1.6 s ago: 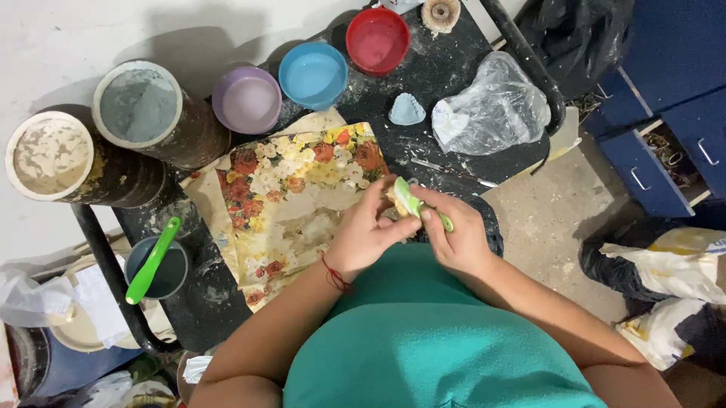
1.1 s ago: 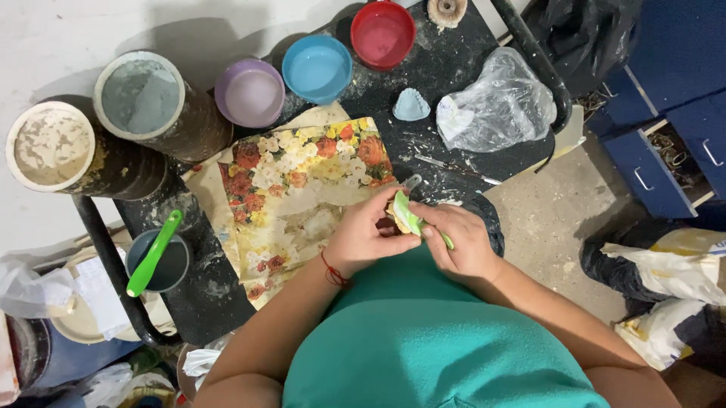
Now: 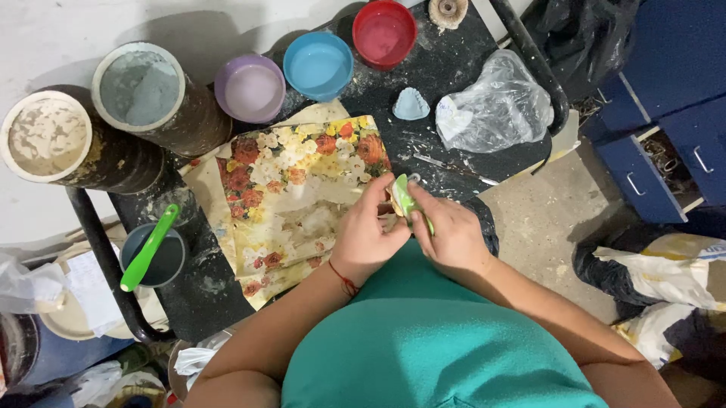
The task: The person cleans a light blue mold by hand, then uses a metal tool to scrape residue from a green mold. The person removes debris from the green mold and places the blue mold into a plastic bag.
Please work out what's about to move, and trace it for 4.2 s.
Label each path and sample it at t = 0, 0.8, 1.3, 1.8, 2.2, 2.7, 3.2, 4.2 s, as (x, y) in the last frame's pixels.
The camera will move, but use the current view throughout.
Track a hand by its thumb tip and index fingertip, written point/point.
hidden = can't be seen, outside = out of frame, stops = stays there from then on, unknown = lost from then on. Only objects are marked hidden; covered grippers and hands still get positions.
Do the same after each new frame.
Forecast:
green dental impression tray: (405, 198) (388, 200) (390, 186) (373, 191) (366, 194) (373, 200) (378, 206) (369, 199)
yellow plaster dental cast: (394, 201) (380, 204) (380, 191) (382, 204) (375, 204) hidden hidden (371, 210)
metal knife with dark handle: (455, 170) (455, 170) (455, 170) (436, 162) (442, 174) (422, 213) (418, 214) (407, 207)
left hand: (407, 220)/(389, 175) (391, 224)/(383, 178) (394, 227)/(375, 167) (390, 221)/(376, 193) (389, 218)/(374, 185) (385, 215)/(391, 182) (388, 220)/(396, 191) (383, 217)/(376, 179)
right hand: (415, 213)/(412, 186) (401, 223)/(394, 200) (406, 204)/(401, 181) (440, 181)/(451, 149) (450, 200)/(445, 180) (433, 218)/(435, 205) (432, 217)/(432, 205) (412, 211)/(415, 207)

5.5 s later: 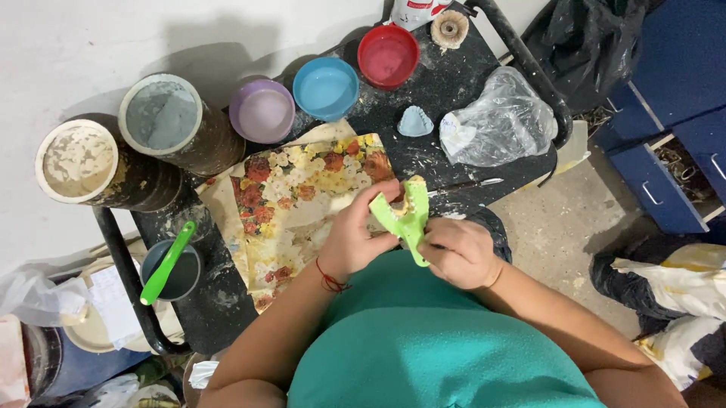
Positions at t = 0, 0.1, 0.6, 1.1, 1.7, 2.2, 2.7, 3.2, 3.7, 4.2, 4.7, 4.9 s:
green dental impression tray: (406, 221) (405, 222) (407, 207) (410, 210) (412, 217) (412, 213) (409, 227) (404, 232) (402, 230) (400, 229) (385, 217) (355, 216)
yellow plaster dental cast: (403, 205) (403, 207) (392, 212) (398, 221) (399, 219) (399, 214) (397, 230) (394, 233) (392, 233) (390, 234) (380, 231) (376, 229)
left hand: (402, 235)/(394, 181) (400, 233)/(393, 180) (412, 234)/(381, 173) (416, 243)/(393, 180) (416, 243)/(394, 187) (413, 233)/(396, 193) (409, 247)/(392, 212) (407, 251)/(386, 224) (407, 248)/(381, 223) (407, 250)/(378, 220) (394, 243)/(370, 193) (385, 228)/(359, 184)
right hand: (420, 252)/(420, 250) (417, 258)/(416, 254) (433, 219)/(416, 188) (425, 219)/(411, 191) (426, 215)/(410, 197) (421, 226)/(411, 197) (425, 240)/(413, 213) (420, 236)/(406, 218) (415, 229)/(400, 217) (411, 233)/(396, 220) (382, 247)/(394, 214) (404, 216)/(404, 186)

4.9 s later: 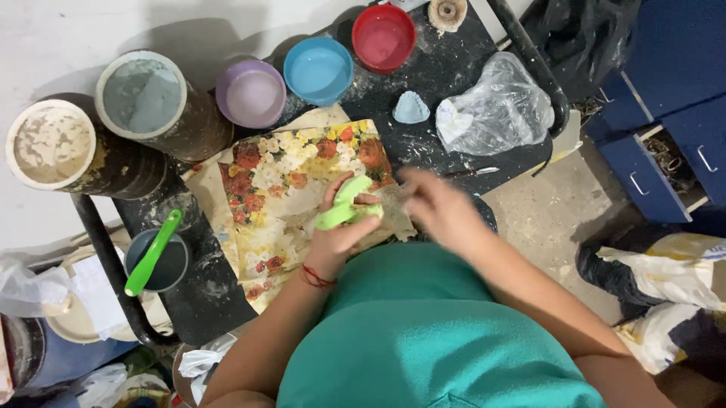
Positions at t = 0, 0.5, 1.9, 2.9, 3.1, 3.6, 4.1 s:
green dental impression tray: (348, 206) (349, 218) (355, 231) (361, 229) (360, 229) (359, 234) (343, 204)
yellow plaster dental cast: (370, 220) (359, 217) (368, 234) (375, 236) (374, 234) (375, 238) (361, 207)
metal knife with dark handle: (463, 173) (443, 181) (407, 236) (395, 235) (392, 234) (393, 238) (424, 185)
left hand: (379, 219)/(353, 174) (335, 196)/(375, 194) (356, 210)/(383, 191) (363, 205)/(390, 199) (362, 203)/(390, 196) (350, 204)/(386, 200) (326, 185)/(364, 178)
right hand: (398, 206)/(399, 176) (447, 198)/(456, 184) (415, 241)/(416, 229) (412, 239)/(412, 226) (405, 240)/(407, 227) (398, 244)/(401, 238) (431, 190)/(433, 181)

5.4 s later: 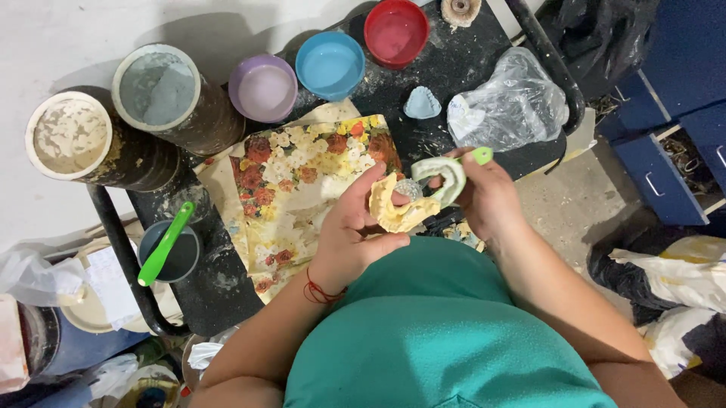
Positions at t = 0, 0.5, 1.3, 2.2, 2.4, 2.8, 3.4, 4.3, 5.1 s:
green dental impression tray: (445, 177) (425, 200) (389, 194) stops
yellow plaster dental cast: (397, 212) (372, 203) (398, 216) (422, 216) (427, 214) (429, 214) (438, 228) (451, 251) (512, 184)
left hand: (408, 243)/(378, 167) (394, 231)/(352, 167) (405, 236)/(379, 168) (432, 235)/(429, 181) (439, 236)/(434, 174) (435, 239)/(426, 172) (438, 257)/(437, 183) (454, 279)/(470, 212) (527, 210)/(498, 154)
right hand: (470, 156)/(448, 158) (431, 174)/(424, 165) (449, 219)/(423, 203) (441, 216)/(441, 213) (446, 224)/(448, 220) (515, 210)/(511, 218) (492, 212)/(484, 216) (470, 216)/(473, 251) (541, 191)/(529, 167)

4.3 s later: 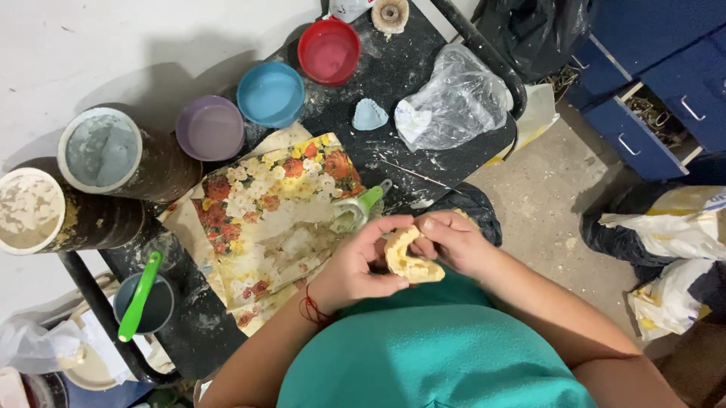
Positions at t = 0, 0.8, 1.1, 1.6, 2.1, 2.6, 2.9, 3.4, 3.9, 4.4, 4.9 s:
yellow plaster dental cast: (406, 260) (460, 181) (514, 164) (559, 161) (523, 138) (457, 138) (440, 123) (426, 151) (429, 135) hidden hidden
clear plastic bag: (455, 103) (455, 103) (455, 103) (460, 107) (429, 139) (419, 144) (418, 140) (431, 147) (436, 143) (443, 132) (434, 126)
light blue dental cast: (369, 116) (369, 116) (369, 116) (369, 116) (369, 116) (369, 116) (369, 116) (369, 116) (369, 116) (398, 117) (431, 119)
left hand: (409, 289)/(415, 219) (474, 206)/(439, 156) (500, 176)/(488, 125) (502, 89)/(480, 84) (441, 151)/(435, 134) (410, 131)/(411, 124) (402, 121)/(403, 119) (419, 146)/(412, 118) (401, 149)/(420, 137) (424, 172)/(410, 147) (410, 140)/(417, 97)
right hand: (420, 222)/(431, 255) (488, 184)/(474, 162) (541, 161)/(532, 142) (583, 161)/(578, 134) (535, 147)/(536, 130) (474, 151)/(469, 138) (454, 138)/(455, 128) (445, 154)/(442, 153) (459, 136)/(456, 145) (348, 128)/(361, 96) (430, 137)/(415, 112)

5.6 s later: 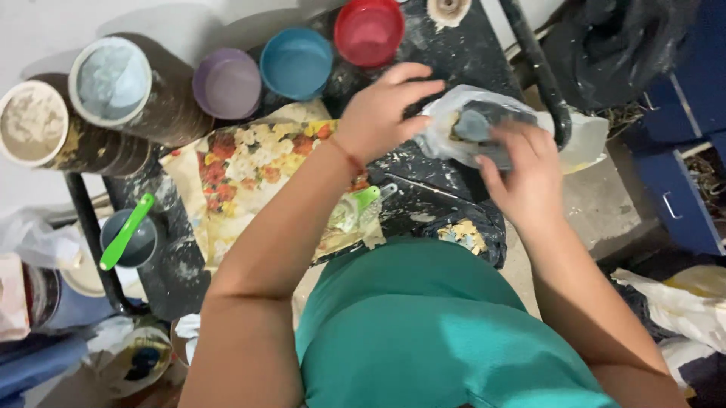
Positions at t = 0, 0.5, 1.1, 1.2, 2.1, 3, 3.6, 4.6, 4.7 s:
green dental impression tray: (354, 207) (357, 204) (266, 209) (271, 210) (266, 190) (364, 234) (520, 325) (567, 329) (566, 328)
metal knife with dark handle: (425, 187) (414, 180) (390, 188) (381, 189) hidden (410, 220) (568, 341) (610, 362) (607, 360)
gray perforated impression tray: (378, 197) (378, 197) (378, 197) (378, 197) (378, 197) (407, 212) (415, 216) stops
left hand: (425, 118)/(441, 85) (358, 228)/(361, 185) (279, 204)/(272, 198) (283, 209)/(275, 202) (248, 184)/(251, 177) (349, 244)/(361, 218) (528, 326)/(528, 306) (580, 351)/(578, 334) (574, 350)/(577, 332)
right hand: (479, 156)/(491, 130) (429, 191)/(421, 178) (378, 197)/(385, 184) (366, 200)/(380, 189) (335, 215)/(317, 195) (426, 247)/(419, 217) (594, 377)/(590, 347) (660, 390)/(659, 406) (658, 378)/(662, 399)

